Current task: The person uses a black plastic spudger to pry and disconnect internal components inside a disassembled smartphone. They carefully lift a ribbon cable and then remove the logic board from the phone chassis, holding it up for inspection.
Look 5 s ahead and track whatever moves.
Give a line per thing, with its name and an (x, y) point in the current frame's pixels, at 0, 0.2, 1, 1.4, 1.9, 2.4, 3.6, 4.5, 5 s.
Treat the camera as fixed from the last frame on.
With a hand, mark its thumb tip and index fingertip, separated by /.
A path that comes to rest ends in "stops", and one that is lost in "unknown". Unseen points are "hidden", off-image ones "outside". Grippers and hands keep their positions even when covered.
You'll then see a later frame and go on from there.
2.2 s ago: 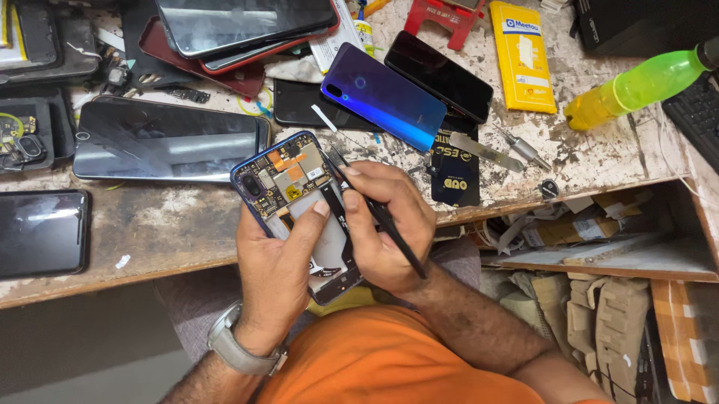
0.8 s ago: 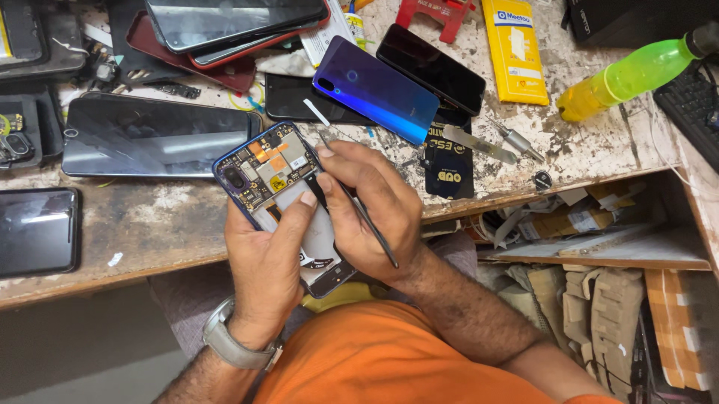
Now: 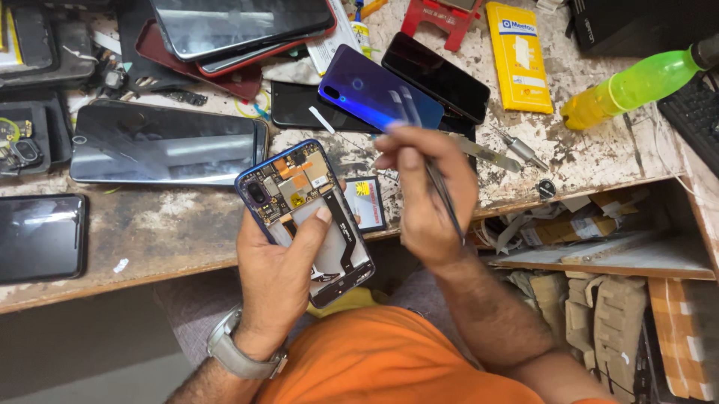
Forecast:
opened blue smartphone with exposed circuit board: (306, 222) (311, 225) (317, 225) (307, 226) (310, 231) (316, 234) (322, 238) stops
black tweezers: (436, 180) (421, 185) (405, 180) (464, 128) (428, 167) (457, 159) (455, 144) (447, 130) (438, 114)
left hand: (320, 212)/(307, 179) (326, 215)/(312, 183) (334, 215)/(324, 184) (321, 214)/(314, 178) (324, 219)/(319, 183) (333, 224)/(330, 192) (340, 231)/(336, 199) (344, 233)/(340, 198) (343, 233)/(342, 198)
right hand: (405, 150)/(396, 129) (347, 172)/(349, 156) (378, 139)/(377, 136) (426, 108)/(427, 112) (392, 155)/(388, 138) (402, 167)/(402, 152) (418, 157)/(418, 146) (403, 153)/(410, 138) (395, 148)/(400, 135)

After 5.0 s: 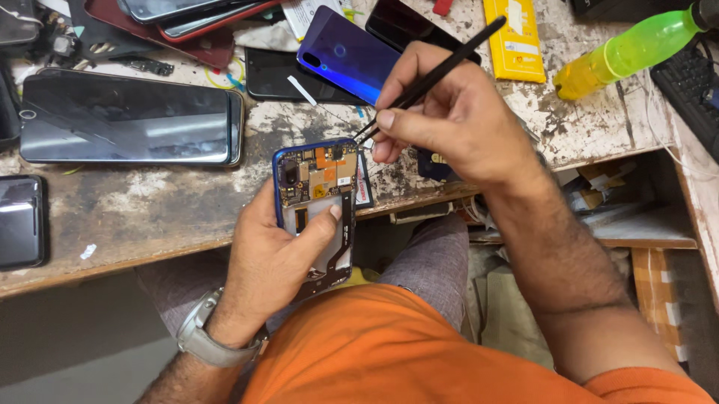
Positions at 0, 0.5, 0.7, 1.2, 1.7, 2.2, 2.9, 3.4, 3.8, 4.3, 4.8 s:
opened blue smartphone with exposed circuit board: (315, 219) (313, 216) (311, 215) (308, 213) (300, 217) (303, 212) (305, 210) (302, 211) (301, 213) (296, 213) (292, 211)
black tweezers: (431, 79) (427, 73) (425, 73) (515, 89) (428, 188) (418, 218) (420, 217) (374, 206) (362, 206) (353, 206) (432, 224)
left hand: (332, 211)/(330, 174) (333, 211)/(328, 174) (332, 211)/(328, 175) (328, 208)/(322, 170) (318, 207)/(310, 163) (321, 200)/(311, 166) (324, 202)/(315, 170) (322, 199)/(311, 162) (316, 202)/(310, 165) (307, 195)/(310, 173) (300, 191)/(304, 167)
right hand: (386, 117)/(390, 103) (383, 112)/(387, 101) (383, 115)/(389, 103) (423, 114)/(439, 104) (398, 192)/(407, 171) (383, 207)/(389, 197) (381, 205)/(381, 195) (352, 218)/(355, 211) (351, 223)/(350, 221) (348, 224)/(353, 230) (392, 221)/(409, 207)

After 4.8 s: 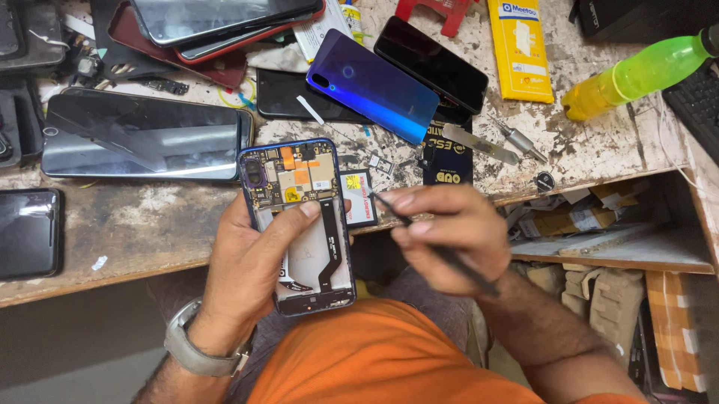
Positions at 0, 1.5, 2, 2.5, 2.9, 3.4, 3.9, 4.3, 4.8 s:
opened blue smartphone with exposed circuit board: (299, 224) (321, 233) (317, 230) (318, 232) (316, 233) (323, 236) (319, 234) stops
black tweezers: (435, 245) (413, 96) (475, 111) (454, 133) (469, 135) (442, 112) (429, 96) (451, 133) (445, 121)
left hand: (308, 206)/(313, 183) (336, 222)/(339, 198) stops
right hand: (395, 239)/(412, 226) (391, 115)/(388, 123) (453, 125)/(443, 113) (438, 153)/(444, 128) (427, 159)/(443, 135) (416, 147)/(414, 123) (407, 139)/(403, 114) (411, 160)/(415, 138) (410, 148)/(419, 127)

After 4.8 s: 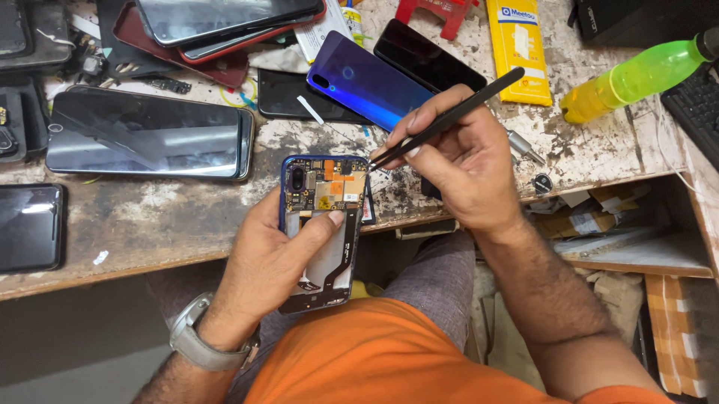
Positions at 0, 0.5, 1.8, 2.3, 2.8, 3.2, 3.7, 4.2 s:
black tweezers: (446, 119) (469, 133) (412, 194) (411, 185) (416, 183) (414, 198) (424, 189) (419, 187)
right hand: (412, 145)/(420, 124) (436, 135)/(447, 118) (379, 191)/(383, 187) (382, 190)/(386, 185) (389, 186)/(395, 182) (388, 198)/(390, 192) (395, 192)/(398, 182) (388, 189)/(391, 182)

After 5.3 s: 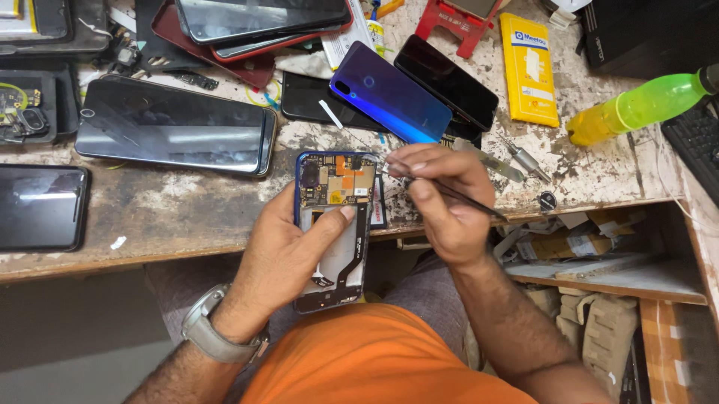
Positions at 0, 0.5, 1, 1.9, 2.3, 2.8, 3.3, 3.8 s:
black tweezers: (440, 189) (375, 174) (375, 174) (375, 179) (362, 178) (363, 175) (388, 171) (362, 175)
left hand: (348, 212)/(349, 187) (341, 213)/(341, 178) (338, 215)/(340, 178) (338, 213)/(339, 180) (338, 213)/(337, 183) (337, 216)/(337, 183) stops
right hand: (414, 187)/(417, 175) (347, 176)/(349, 162) (345, 181)/(350, 164) (344, 181)/(347, 160) (347, 175)/(345, 160) (352, 180)/(345, 161) (350, 174)/(351, 151) (349, 175)/(341, 153)

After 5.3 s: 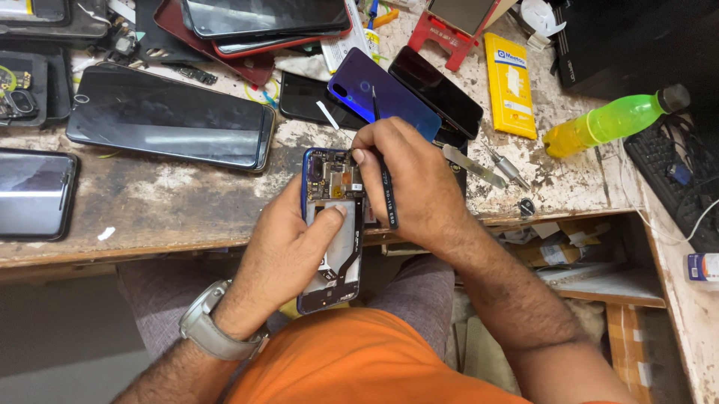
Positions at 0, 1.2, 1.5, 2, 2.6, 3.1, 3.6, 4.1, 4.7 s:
opened blue smartphone with exposed circuit board: (331, 229) (295, 223) (303, 232) (314, 223) (316, 223) (317, 225) (316, 223) (314, 222) (321, 228)
black tweezers: (383, 160) (377, 193) (388, 193) (443, 204) (428, 221) (421, 238) (385, 238) (372, 227) (474, 169)
left hand: (336, 210)/(338, 182) (298, 204)/(301, 175) (307, 212)/(315, 179) (318, 206)/(326, 175) (320, 210)/(329, 178) (324, 210)/(329, 181) (321, 206)/(329, 177) (319, 206)/(326, 175) (330, 215)/(337, 185)
right hand: (361, 154)/(364, 147) (358, 193)/(359, 182) (368, 186)/(364, 171) (416, 197)/(418, 173) (399, 217)/(400, 201) (389, 223)/(388, 207) (365, 226)/(363, 217) (365, 232)/(357, 226) (446, 176)/(453, 157)

